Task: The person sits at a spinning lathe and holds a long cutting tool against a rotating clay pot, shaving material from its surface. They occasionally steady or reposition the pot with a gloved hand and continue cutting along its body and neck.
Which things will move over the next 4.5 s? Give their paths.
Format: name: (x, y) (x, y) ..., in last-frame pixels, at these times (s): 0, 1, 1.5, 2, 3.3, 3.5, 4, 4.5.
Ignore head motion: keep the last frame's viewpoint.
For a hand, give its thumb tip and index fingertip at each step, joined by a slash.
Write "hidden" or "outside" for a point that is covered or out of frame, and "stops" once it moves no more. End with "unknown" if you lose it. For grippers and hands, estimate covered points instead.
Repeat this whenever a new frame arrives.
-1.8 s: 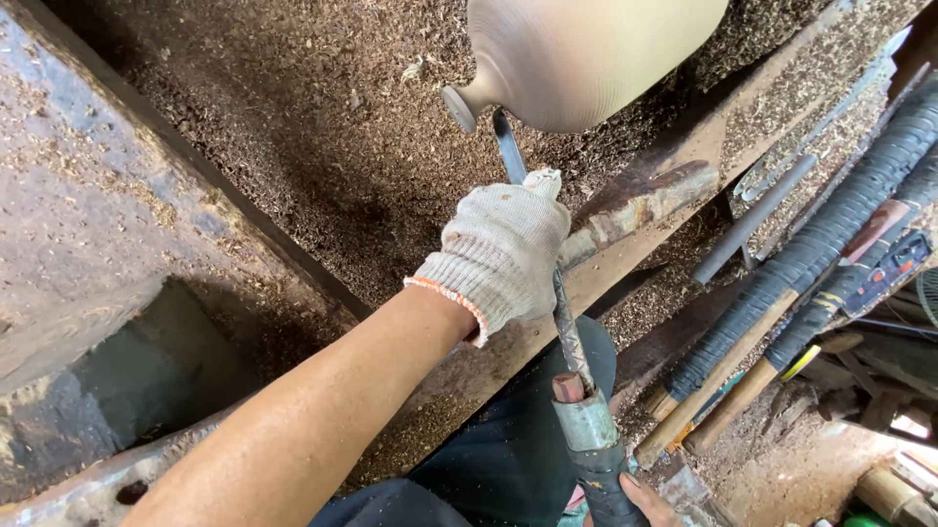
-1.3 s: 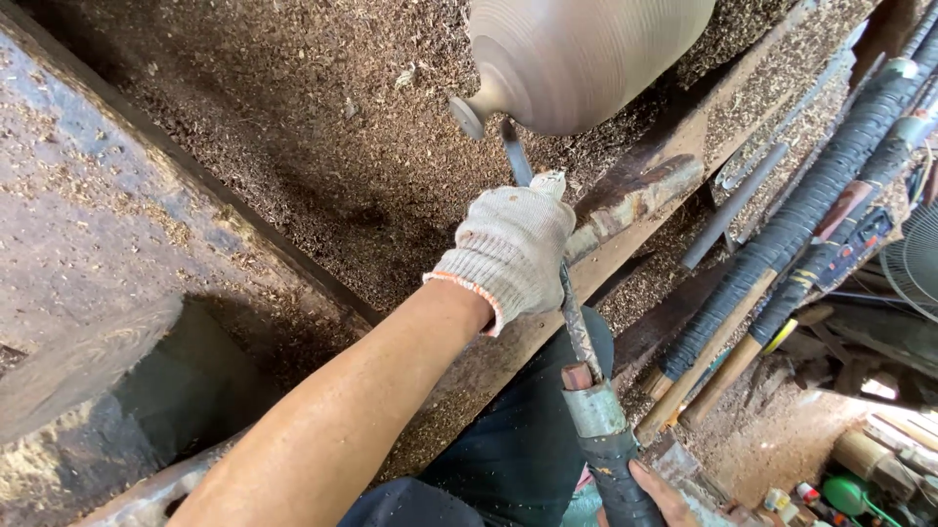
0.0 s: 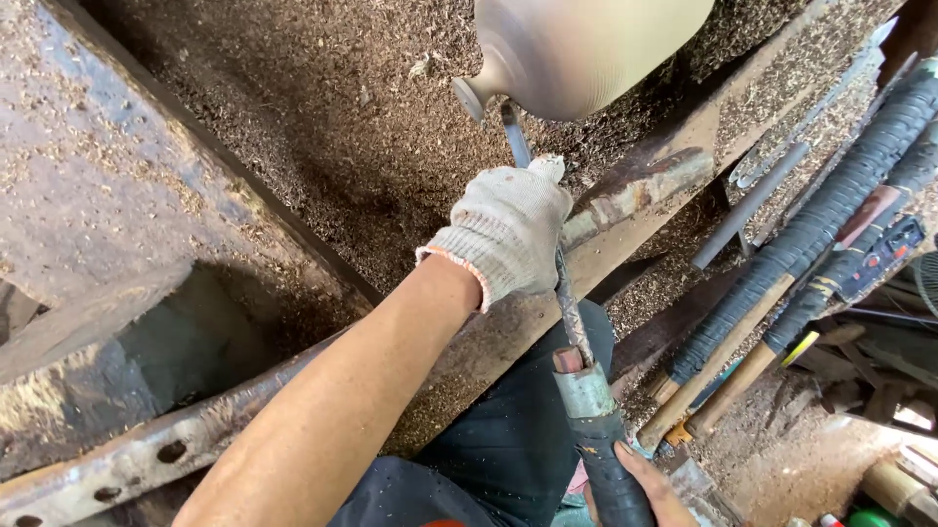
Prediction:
long turning chisel with black-wrapped handle: (575, 325) (569, 311) (566, 306) (566, 306) (575, 323) (581, 326) (580, 335) (580, 340)
right hand: (620, 454)/(604, 454) (612, 429)/(606, 425) (625, 442)/(610, 425) (623, 436)/(607, 426) (638, 443)/(598, 460) (645, 450)/(603, 466) (643, 470)/(602, 483) outside/(625, 485)

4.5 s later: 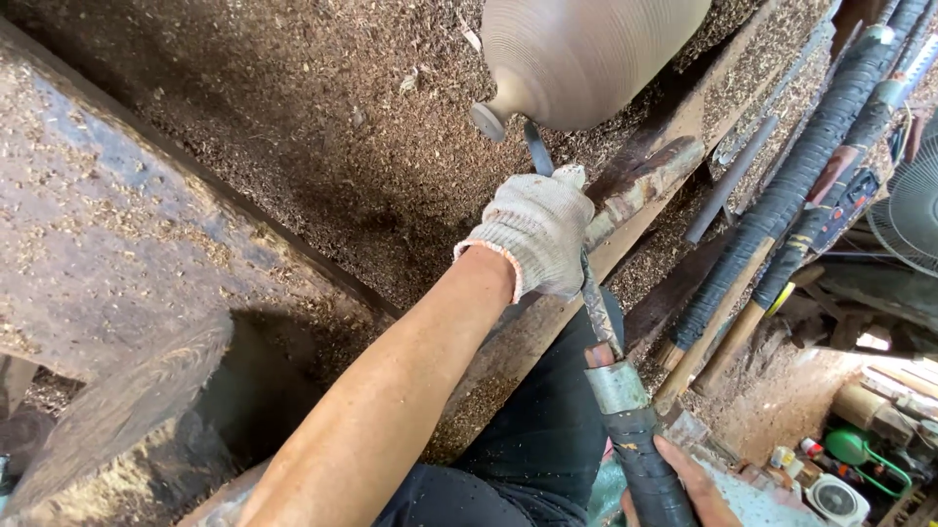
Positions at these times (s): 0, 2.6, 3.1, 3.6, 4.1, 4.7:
long turning chisel with black-wrapped handle: (602, 325) hidden hidden (586, 334) (533, 335) (542, 331)
left hand: (563, 269)/(562, 241) (495, 160)/(448, 100) (568, 251)/(618, 216) (545, 235)/(538, 220) (546, 264)/(546, 243) (545, 271)/(543, 243)

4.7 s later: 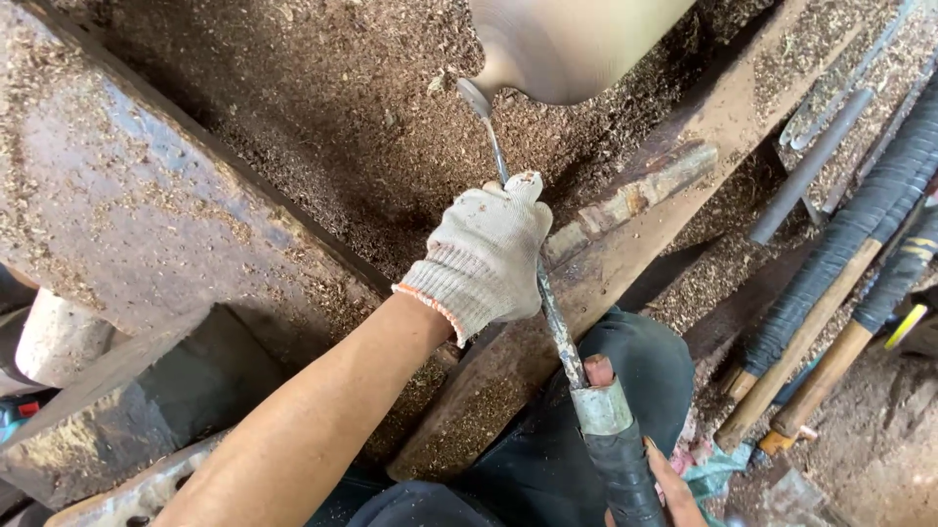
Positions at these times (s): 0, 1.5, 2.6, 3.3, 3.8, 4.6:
long turning chisel with black-wrapped handle: (564, 346) (567, 343) (573, 339) (576, 340) (580, 340) (588, 336)
right hand: (654, 453)/(626, 448) (660, 444)/(636, 439) (670, 443)/(637, 434) (669, 440)/(638, 434) (672, 439)/(643, 431) (673, 427)/(657, 420)

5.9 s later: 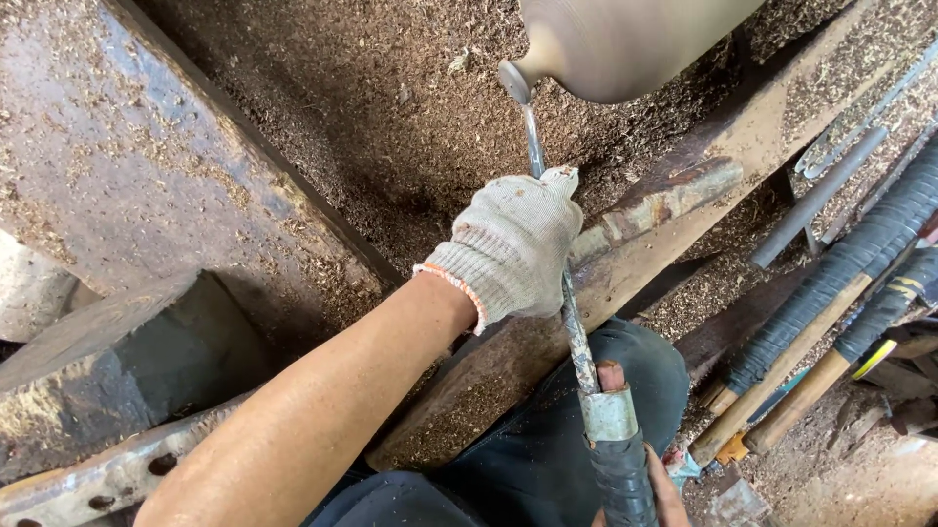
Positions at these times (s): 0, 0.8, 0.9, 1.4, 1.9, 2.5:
right hand: (647, 458)/(626, 444) (630, 490)/(640, 449) (628, 493)/(641, 448) (618, 485)/(638, 439) (644, 491)/(635, 439) (642, 492)/(639, 438)

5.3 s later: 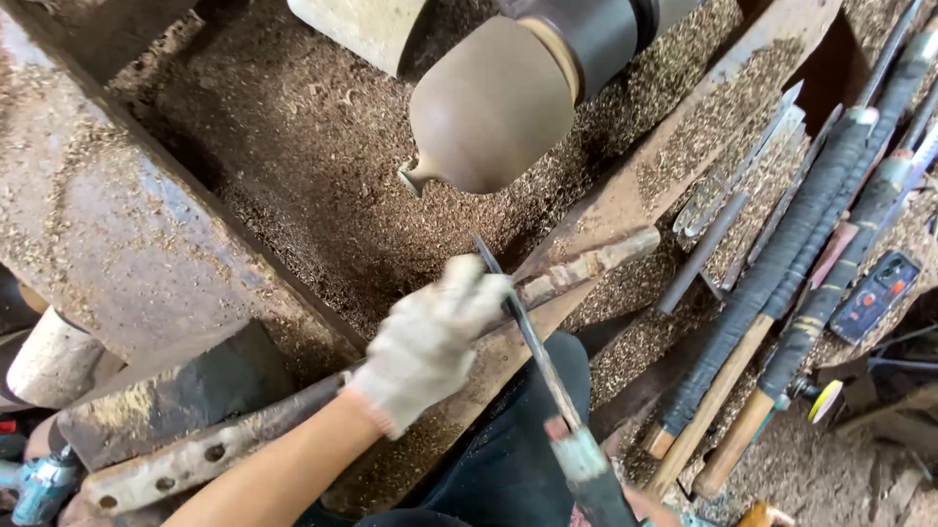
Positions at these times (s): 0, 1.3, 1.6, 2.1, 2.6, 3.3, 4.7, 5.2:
long turning chisel with black-wrapped handle: hidden (546, 370) (551, 360) (543, 355) (550, 365) (546, 370) (568, 349) (561, 355)
long wooden tool rest bar with holes: (334, 391) (343, 336) (343, 336) (343, 336) (343, 336) (343, 336) (389, 343) (369, 349)
left hand: (475, 331)/(483, 282) (499, 313)/(490, 290) (498, 311)/(491, 288) (500, 315)/(487, 282) (498, 309)/(490, 285) (503, 310)/(500, 282) (524, 311)/(512, 282) (521, 311)/(520, 278)

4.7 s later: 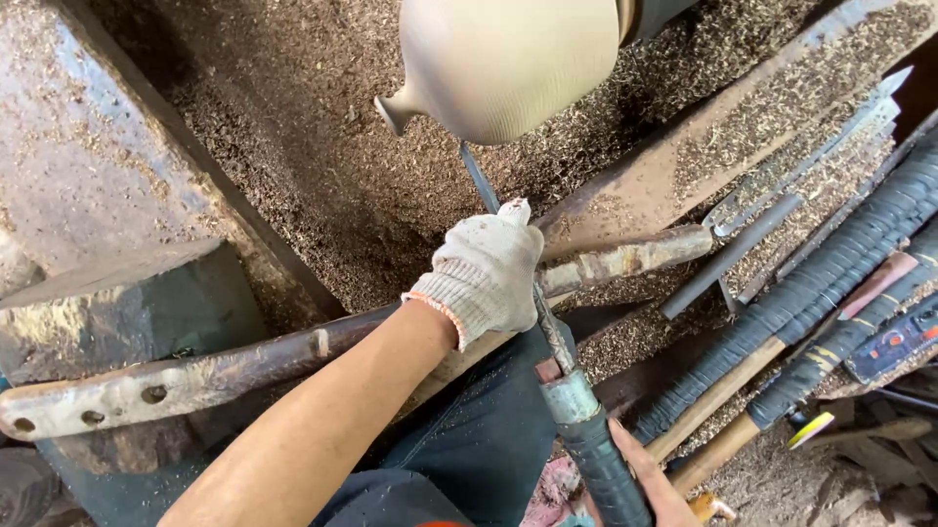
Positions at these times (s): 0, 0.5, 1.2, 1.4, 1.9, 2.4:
long turning chisel with black-wrapped handle: (558, 348) (550, 354) (568, 344) (574, 337) (567, 334) (561, 342)
long wooden tool rest bar with holes: (352, 332) (327, 333) stops
right hand: (612, 485)/(614, 425) (574, 521)/(591, 453) (632, 448)/(602, 445) (647, 424)/(610, 450) (631, 441)/(601, 433) (587, 497)/(600, 443)

